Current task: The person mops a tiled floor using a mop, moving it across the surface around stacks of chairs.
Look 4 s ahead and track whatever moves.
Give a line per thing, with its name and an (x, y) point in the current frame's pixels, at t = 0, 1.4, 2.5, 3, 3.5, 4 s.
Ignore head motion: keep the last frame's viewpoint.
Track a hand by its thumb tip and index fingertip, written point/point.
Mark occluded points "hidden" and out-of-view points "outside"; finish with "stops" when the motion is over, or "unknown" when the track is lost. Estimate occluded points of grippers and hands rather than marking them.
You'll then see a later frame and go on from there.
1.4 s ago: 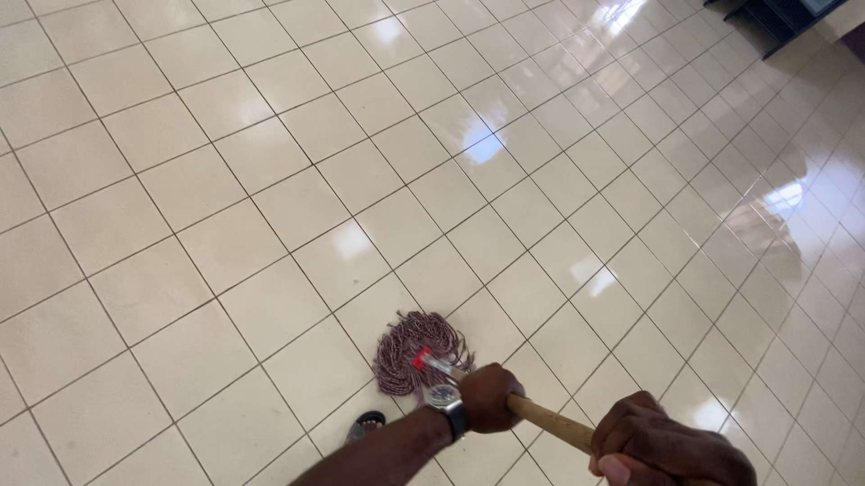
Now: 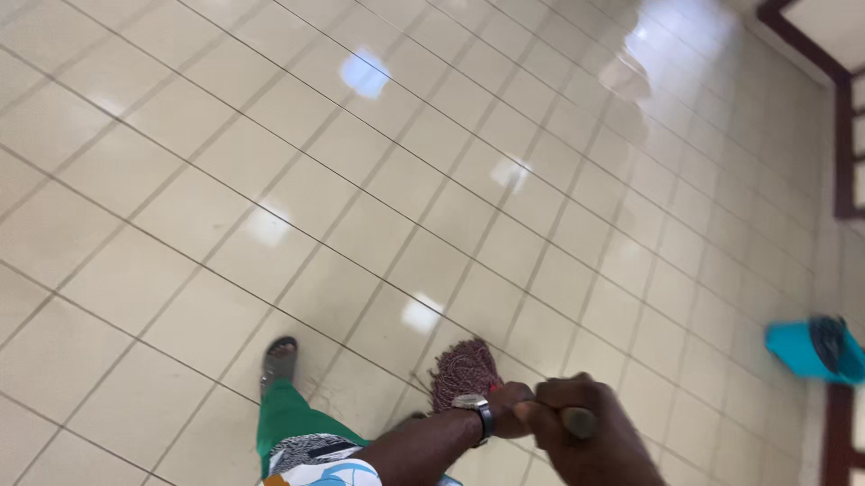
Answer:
string mop with wooden handle: (473, 381) (423, 339) (444, 297) (433, 278) (631, 377) (590, 374)
left hand: (546, 427)/(535, 427) (552, 434)/(543, 436) (536, 363)/(524, 363) (511, 355)/(502, 357) (671, 478)/(653, 477) (660, 478)/(644, 480)
right hand: (528, 412)/(555, 432) outside (682, 384)/(673, 411) (657, 381)/(642, 388) outside outside

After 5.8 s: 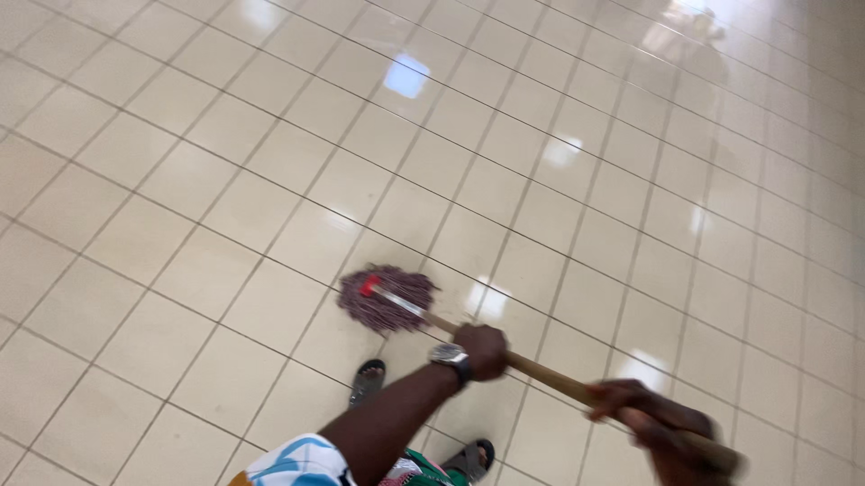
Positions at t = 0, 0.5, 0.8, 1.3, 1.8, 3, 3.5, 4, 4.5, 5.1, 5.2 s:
string mop with wooden handle: (378, 290) (236, 205) (347, 271) (468, 322) (289, 228) (445, 352) (207, 229) (225, 263) (455, 366) (274, 262) (261, 250)
left hand: (500, 360)/(494, 359) (370, 261)/(354, 256) (529, 337)/(512, 332) (588, 380)/(576, 383) (413, 282)/(411, 283) (549, 391)/(537, 393) (335, 269)/(333, 266) (390, 289)/(369, 286) (552, 400)/(541, 401) (396, 320)/(383, 319) (378, 320)/(369, 317)
right hand: (629, 402)/(607, 407) (390, 288)/(382, 274) (602, 341)/(590, 344) (700, 434)/(678, 408) (465, 302)/(447, 292) (603, 411)/(600, 428) (356, 284)/(342, 279) (392, 298)/(383, 287) (605, 407)/(616, 431) (437, 404)/(429, 389) (409, 399)/(415, 411)

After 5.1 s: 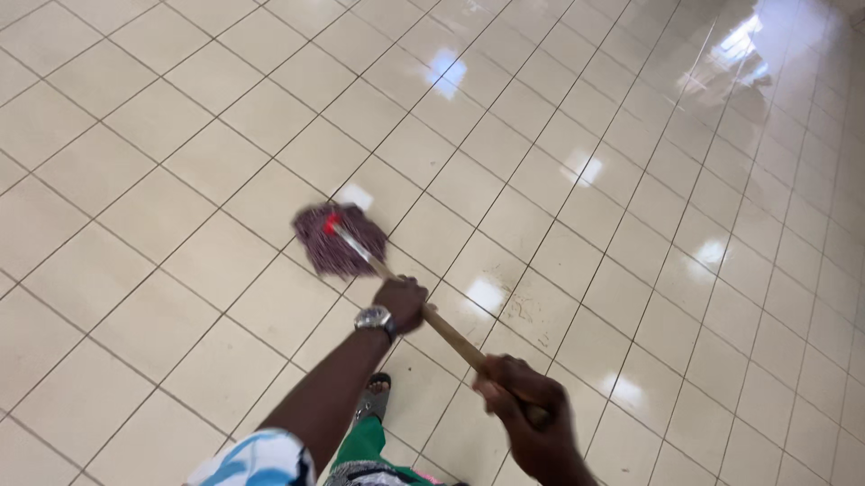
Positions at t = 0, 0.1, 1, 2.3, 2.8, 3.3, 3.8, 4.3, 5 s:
string mop with wooden handle: (335, 228) (324, 215) (543, 363) (619, 441) (649, 456) (471, 375) (596, 444) outside (595, 427)
left hand: (431, 307)/(418, 304) (413, 304)/(405, 300) (590, 443)/(584, 446) outside outside (527, 451)/(518, 452) outside outside outside
right hand: (485, 383)/(477, 368) (456, 375)/(458, 388) outside outside outside outside outside outside outside

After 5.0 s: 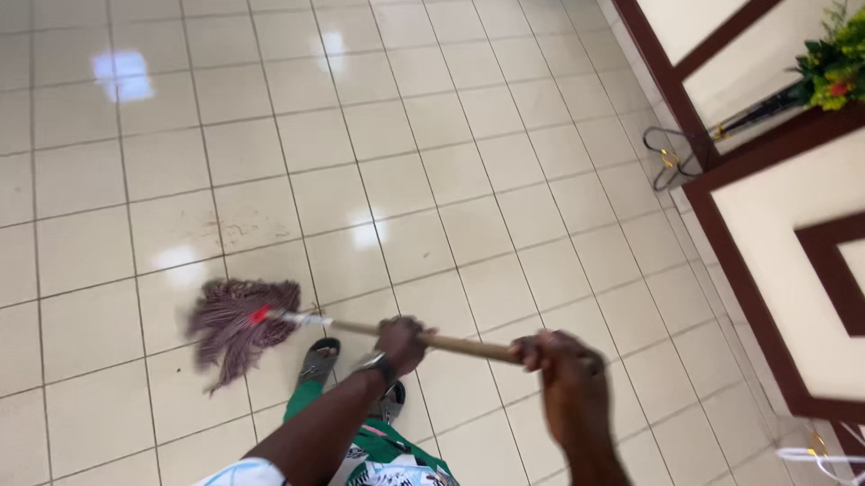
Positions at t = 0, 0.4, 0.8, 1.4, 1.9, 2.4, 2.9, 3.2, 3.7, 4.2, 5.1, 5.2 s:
string mop with wooden handle: (264, 315) (444, 285) (349, 334) (56, 440) (380, 332) (380, 340) (67, 437) outside (203, 333) (127, 362) outside (56, 422)
left hand: (434, 332)/(426, 342) (541, 345)/(521, 353) (497, 357)/(492, 361) (278, 406)/(277, 405) (525, 383)/(514, 396) (507, 397)/(496, 396) (286, 381)/(283, 391) (218, 401)/(220, 397) (366, 354)/(363, 360) (323, 355)/(324, 355) (237, 332)/(233, 332) (287, 340)/(281, 349)
right hand: (549, 335)/(540, 360) (611, 382)/(592, 404) (654, 328)/(656, 384) (355, 370)/(345, 396) (647, 440)/(634, 462) (639, 428)/(628, 462) (340, 391)/(344, 415) (266, 390)/(254, 411) (406, 401)/(404, 408) (378, 403)/(365, 396) (261, 277)/(261, 295) (334, 269)/(340, 285)

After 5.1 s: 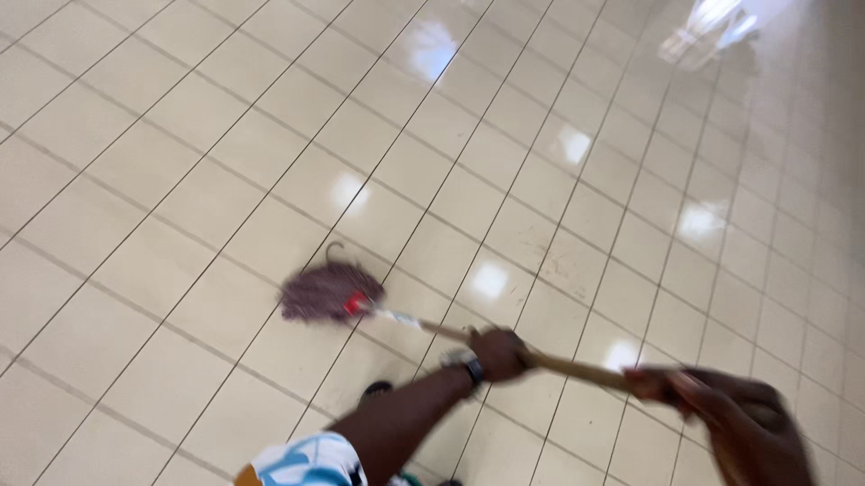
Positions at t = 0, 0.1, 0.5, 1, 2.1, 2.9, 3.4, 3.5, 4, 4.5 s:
string mop with wooden handle: (355, 305) (398, 340) (396, 336) (179, 252) (408, 359) (240, 260) (445, 371) (434, 368) (272, 321) (388, 469)
left hand: (536, 368)/(521, 362) (581, 410)/(556, 408) (556, 412)/(538, 410) (325, 294)/(316, 288) (510, 379)/(500, 385) (427, 289)/(400, 286) (549, 413)/(539, 421) (547, 427)/(538, 433) (411, 373)/(398, 378) outside
right hand: (694, 377)/(661, 383) (744, 411)/(719, 422) (718, 419)/(700, 436) (369, 311)/(355, 305) (601, 402)/(584, 404) (475, 252)/(458, 271) (585, 448)/(577, 451) (635, 480)/(618, 476) (483, 466)/(467, 462) outside

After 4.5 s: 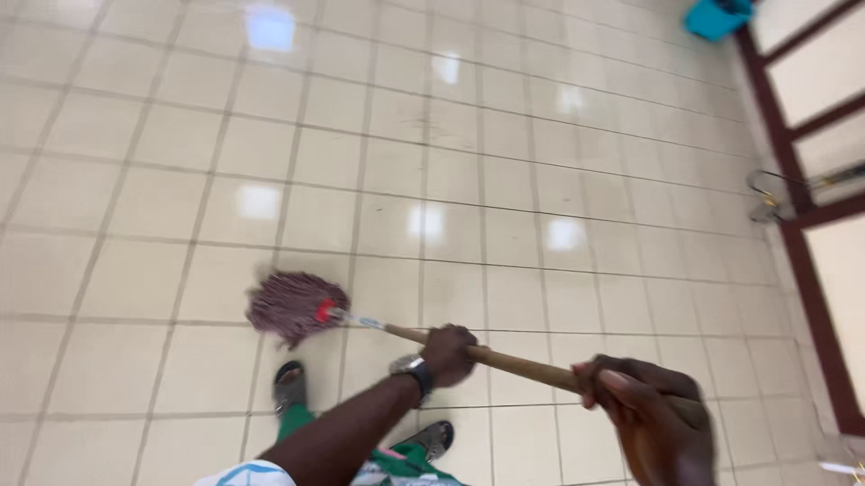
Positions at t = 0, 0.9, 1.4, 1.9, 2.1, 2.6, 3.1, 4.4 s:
string mop with wooden handle: (326, 312) (468, 477) (426, 428) (676, 369) (667, 353) (450, 338) (508, 342) (398, 352)
left hand: (483, 350)/(470, 359) outside (557, 468)/(545, 474) (731, 480)/(712, 476) (728, 464)/(714, 465) (546, 397)/(540, 398) (614, 410)/(603, 416) (501, 397)/(492, 406)
right hand: (615, 372)/(592, 376) outside outside outside outside (715, 402)/(689, 419) outside/(844, 470) (638, 407)/(623, 427)

